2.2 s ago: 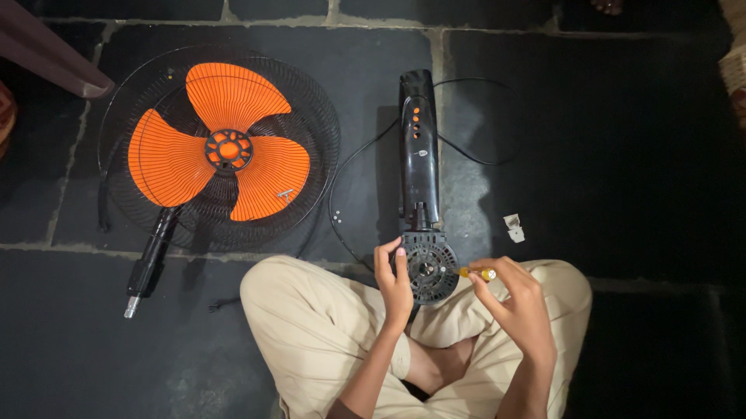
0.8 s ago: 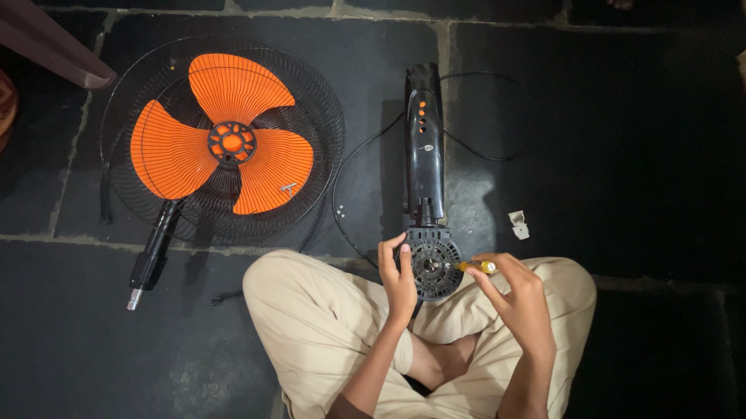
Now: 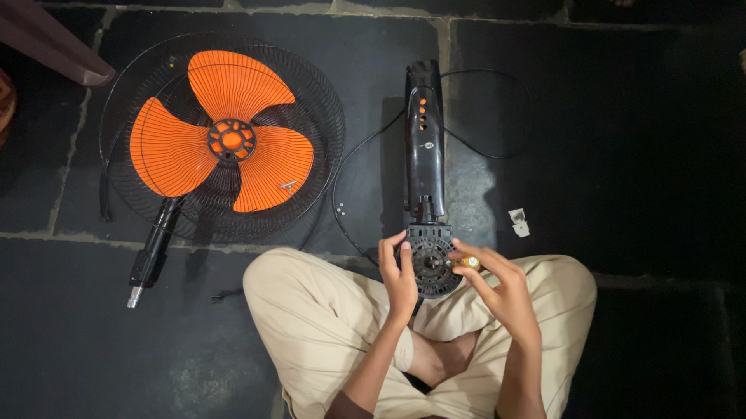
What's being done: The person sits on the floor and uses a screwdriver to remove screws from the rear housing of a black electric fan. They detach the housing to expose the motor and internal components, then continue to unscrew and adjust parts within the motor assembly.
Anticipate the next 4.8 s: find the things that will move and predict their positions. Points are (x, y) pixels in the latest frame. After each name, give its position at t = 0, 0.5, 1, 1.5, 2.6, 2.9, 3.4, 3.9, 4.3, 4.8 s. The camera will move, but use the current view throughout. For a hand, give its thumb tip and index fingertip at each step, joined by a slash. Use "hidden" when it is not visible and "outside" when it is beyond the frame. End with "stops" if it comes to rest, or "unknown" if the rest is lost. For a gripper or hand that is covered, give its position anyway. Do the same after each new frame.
yellow-handled screwdriver: (465, 262) (464, 265) (470, 269) (469, 269) (443, 279) (416, 286) (442, 297) (484, 273) (488, 279) (479, 272)
left hand: (404, 243)/(405, 235) (405, 243)/(406, 235) (405, 244)/(406, 235) (405, 244)/(406, 236) (405, 245)/(404, 236) (378, 270)/(388, 243) (427, 270)/(411, 242) (409, 255)/(406, 235) stops
right hand: (458, 269)/(456, 239) (475, 274)/(461, 252) (458, 270)/(463, 257) (459, 267)/(473, 258) (468, 271)/(458, 264) (460, 282)/(453, 265) (449, 302)/(444, 285) (492, 279)/(495, 269) (490, 284)/(489, 275) (479, 279)/(476, 267)

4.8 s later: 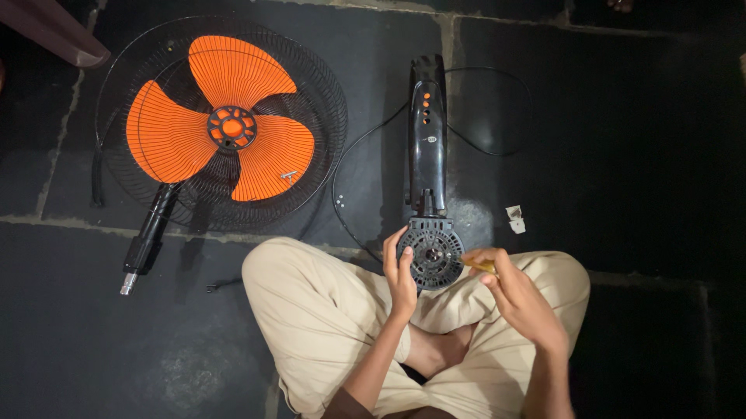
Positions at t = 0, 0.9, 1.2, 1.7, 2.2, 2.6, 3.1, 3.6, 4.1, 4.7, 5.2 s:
yellow-handled screwdriver: (478, 265) (468, 263) (465, 263) (468, 257) (466, 257) (469, 259) (467, 260) stops
left hand: (407, 247)/(406, 230) (408, 247)/(407, 230) (408, 247)/(407, 229) (408, 246)/(407, 229) (409, 247)/(408, 229) (408, 248)/(408, 230) (409, 248)/(408, 229) (409, 246)/(408, 229) (410, 248)/(398, 227) (458, 261)/(457, 256) (462, 266)/(456, 253)
right hand: (477, 272)/(475, 261) (470, 279)/(447, 254) (466, 266)/(456, 256) (452, 261)/(459, 246) (464, 267)/(466, 255) (457, 267)/(457, 255) (453, 263)/(472, 258) (453, 265)/(455, 242) (474, 260)/(462, 243) (461, 273)/(465, 248) (456, 267)/(477, 259)

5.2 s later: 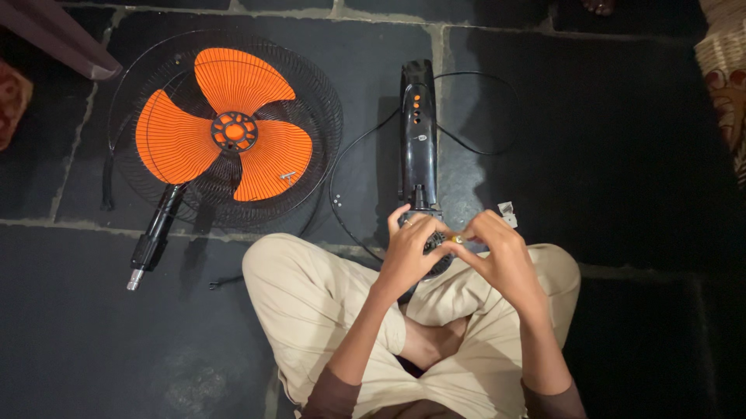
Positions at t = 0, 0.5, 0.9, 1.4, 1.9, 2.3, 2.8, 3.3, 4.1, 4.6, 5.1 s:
yellow-handled screwdriver: (453, 239) (454, 241) (447, 233) (456, 242) (455, 235) (456, 230) (455, 238) (463, 233) (508, 218) (507, 223) (460, 224)
left hand: (454, 248)/(448, 235) (451, 250)/(452, 226) (441, 240)/(446, 233) (450, 245)/(448, 233) (450, 249)/(452, 220) (438, 237)/(450, 229) (447, 241)/(446, 234) (432, 226)/(432, 189) (346, 210)/(345, 204) (346, 206)/(344, 205) (424, 209)/(420, 208)
right hand: (447, 245)/(466, 237) (444, 252)/(462, 236) (450, 246)/(449, 222) (440, 232)/(462, 242) (445, 241)/(463, 238) (440, 235)/(467, 227) (440, 231)/(467, 241) (452, 239)/(470, 234) (533, 217)/(516, 221) (541, 213)/(523, 214) (443, 226)/(444, 212)

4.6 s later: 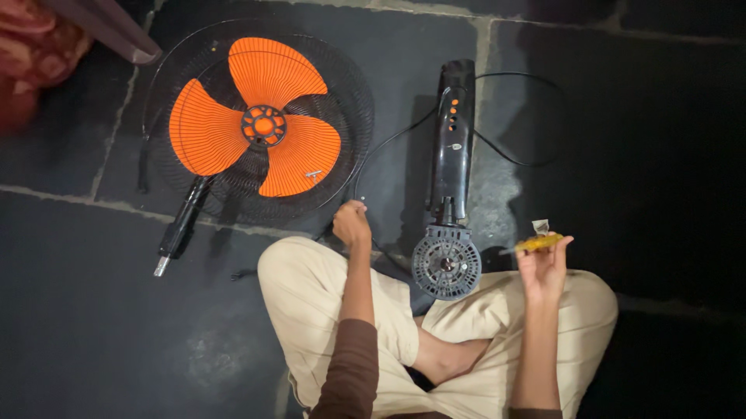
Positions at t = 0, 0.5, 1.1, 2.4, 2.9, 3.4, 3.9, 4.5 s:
yellow-handled screwdriver: (533, 244) (479, 251) (491, 251) (505, 270) (479, 302) (471, 286) (494, 282) (538, 285)
black fan body with motor housing: (450, 186) (450, 186) (452, 184) (432, 183) stops
left hand: (362, 206)/(361, 206) (440, 231)/(436, 229) (438, 234)/(436, 219) (433, 245)/(435, 236) (435, 238)/(437, 235) (437, 237)/(438, 235) (435, 238)/(435, 229) (459, 279)/(425, 234)
right hand: (572, 238)/(552, 238) (460, 250)/(463, 235) (471, 240)/(473, 232) (487, 251)/(492, 250) (471, 296)/(470, 287) (459, 289)/(474, 284) (471, 293)/(492, 282) (537, 286)/(539, 273)

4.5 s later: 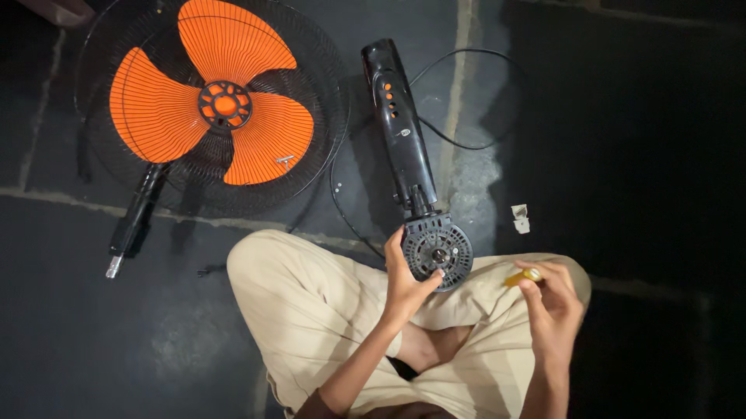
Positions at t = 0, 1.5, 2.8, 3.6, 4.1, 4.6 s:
yellow-handled screwdriver: (520, 277) (468, 280) (457, 269) (460, 268) (459, 268) (460, 275)
left hand: (439, 270)/(402, 226) (424, 259)/(402, 224) (457, 278)/(450, 265) (454, 277)/(458, 263) (461, 284)/(458, 259) (454, 277)/(467, 241)
right hand: (519, 278)/(521, 264) (490, 292)/(476, 272) (442, 279)/(473, 281) (455, 280)/(485, 277) (450, 284)/(469, 274) (463, 295)/(465, 276)

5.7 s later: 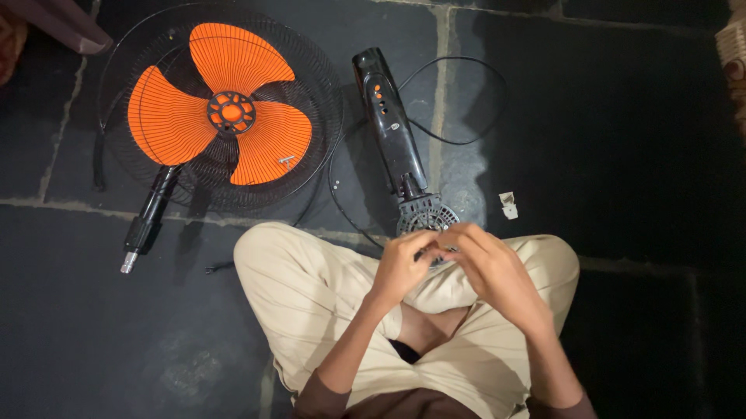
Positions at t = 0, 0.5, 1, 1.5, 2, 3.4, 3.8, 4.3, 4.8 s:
yellow-handled screwdriver: (441, 247) (443, 244) (449, 240) (443, 236) (447, 240) (440, 239) (443, 240) (442, 243) (455, 255)
left hand: (437, 251)/(440, 237) (446, 255)/(440, 238) (444, 261)/(446, 245) (440, 245)/(435, 234) (441, 245)/(441, 234) (449, 250)/(441, 235) (436, 247)/(443, 231) (428, 247)/(443, 236) (414, 247)/(416, 241)
right hand: (455, 261)/(447, 243) (452, 255)/(456, 249) (442, 242)/(467, 250) (438, 245)/(442, 232) (452, 251)/(456, 234) (464, 251)/(452, 241) (454, 250)/(458, 246) (439, 252)/(459, 249) (471, 253)/(496, 260)

